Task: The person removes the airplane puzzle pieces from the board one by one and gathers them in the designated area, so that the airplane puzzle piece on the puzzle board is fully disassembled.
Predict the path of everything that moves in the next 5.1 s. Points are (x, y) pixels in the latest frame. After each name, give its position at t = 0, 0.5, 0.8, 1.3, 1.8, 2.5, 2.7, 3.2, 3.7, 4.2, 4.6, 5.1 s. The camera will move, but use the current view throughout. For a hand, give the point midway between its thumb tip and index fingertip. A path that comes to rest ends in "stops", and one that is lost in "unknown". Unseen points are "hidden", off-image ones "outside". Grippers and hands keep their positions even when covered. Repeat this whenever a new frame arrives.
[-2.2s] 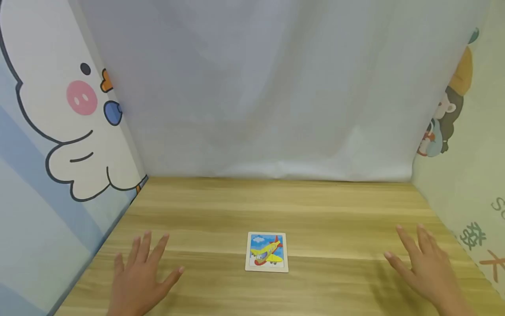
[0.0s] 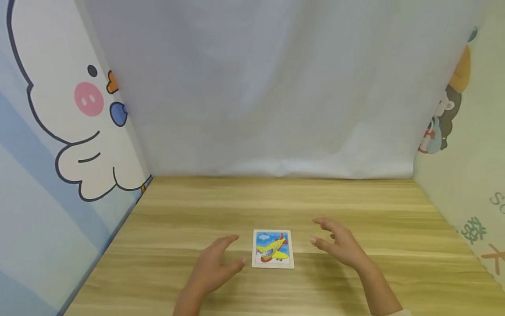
blue puzzle piece with white cloud: (262, 237) (262, 237) (262, 237) (262, 237) (262, 237) (262, 237) (262, 237) (262, 237) (262, 236) (262, 236) (262, 234) (266, 228)
left hand: (240, 242) (254, 245) (259, 248) (265, 246) (269, 255) (275, 259) stops
right hand: (305, 225) (292, 224) (286, 224) (274, 224) (267, 222) (261, 226) (260, 230) (259, 232) (259, 231) (259, 230) (259, 227) (262, 220)

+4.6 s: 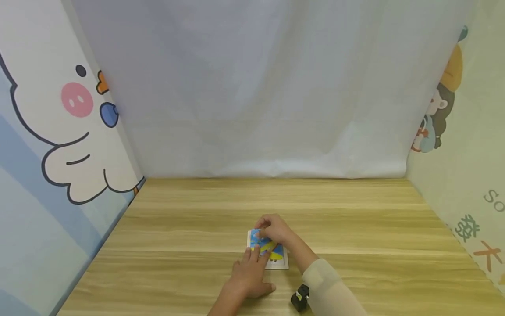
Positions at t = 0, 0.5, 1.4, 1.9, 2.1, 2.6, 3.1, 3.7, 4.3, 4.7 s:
blue puzzle piece with white cloud: (256, 235) (260, 229) (285, 223) (294, 216) stops
right hand: (253, 228) (256, 221) (280, 216) (289, 209) (289, 207) (288, 207) (289, 206) (278, 210) (264, 220) (262, 228)

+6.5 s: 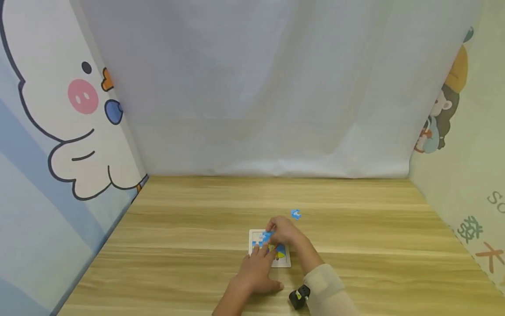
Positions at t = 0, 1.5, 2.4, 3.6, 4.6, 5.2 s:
blue sky puzzle piece with tabs: (267, 236) (267, 235) (267, 235) (270, 232) (294, 223) (315, 218)
right hand: (264, 233) (265, 231) (265, 231) (268, 224) (293, 216) (311, 211)

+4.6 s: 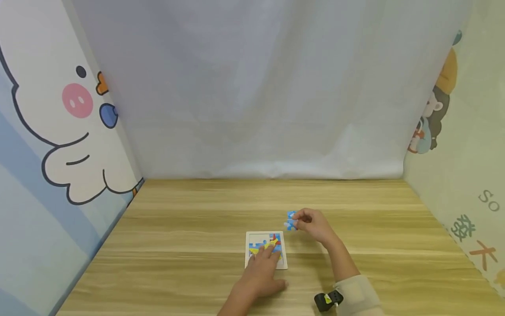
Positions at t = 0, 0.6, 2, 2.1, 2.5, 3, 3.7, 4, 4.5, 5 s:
blue sky puzzle piece with tabs: (290, 225) (311, 218) (314, 214) stops
right hand: (289, 218) (307, 212) (311, 207) (311, 207) (310, 206) (305, 207) (296, 212) (290, 214) (278, 220) (274, 228)

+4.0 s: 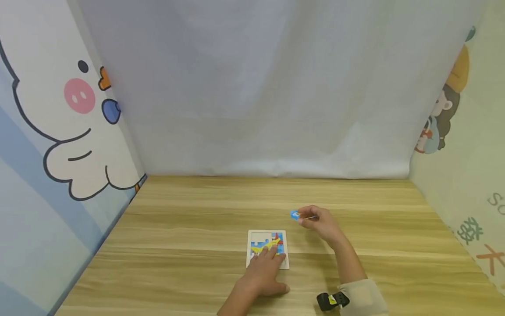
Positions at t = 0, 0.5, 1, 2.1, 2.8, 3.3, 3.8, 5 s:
puzzle piece with red and yellow airplane tail: (277, 238) (277, 238) (277, 238) (277, 238) (276, 235) (278, 231) (292, 231) (330, 221)
right hand: (292, 213) (280, 220) (276, 227) (274, 234) (274, 226) (276, 224) (288, 223) (324, 213)

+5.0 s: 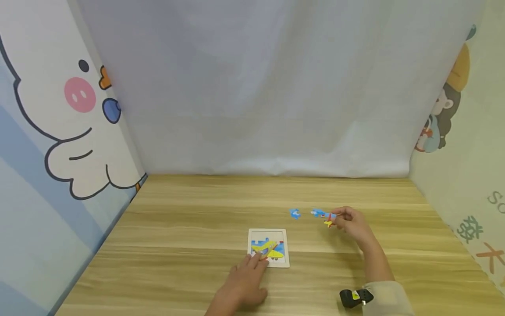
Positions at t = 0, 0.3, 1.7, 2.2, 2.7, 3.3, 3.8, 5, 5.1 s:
puzzle piece with red and yellow airplane tail: (330, 219) (336, 219) (342, 212) stops
right hand: (324, 212) (331, 211) (335, 205) (337, 207) (336, 205) (328, 202) (312, 206) (282, 222) (279, 222)

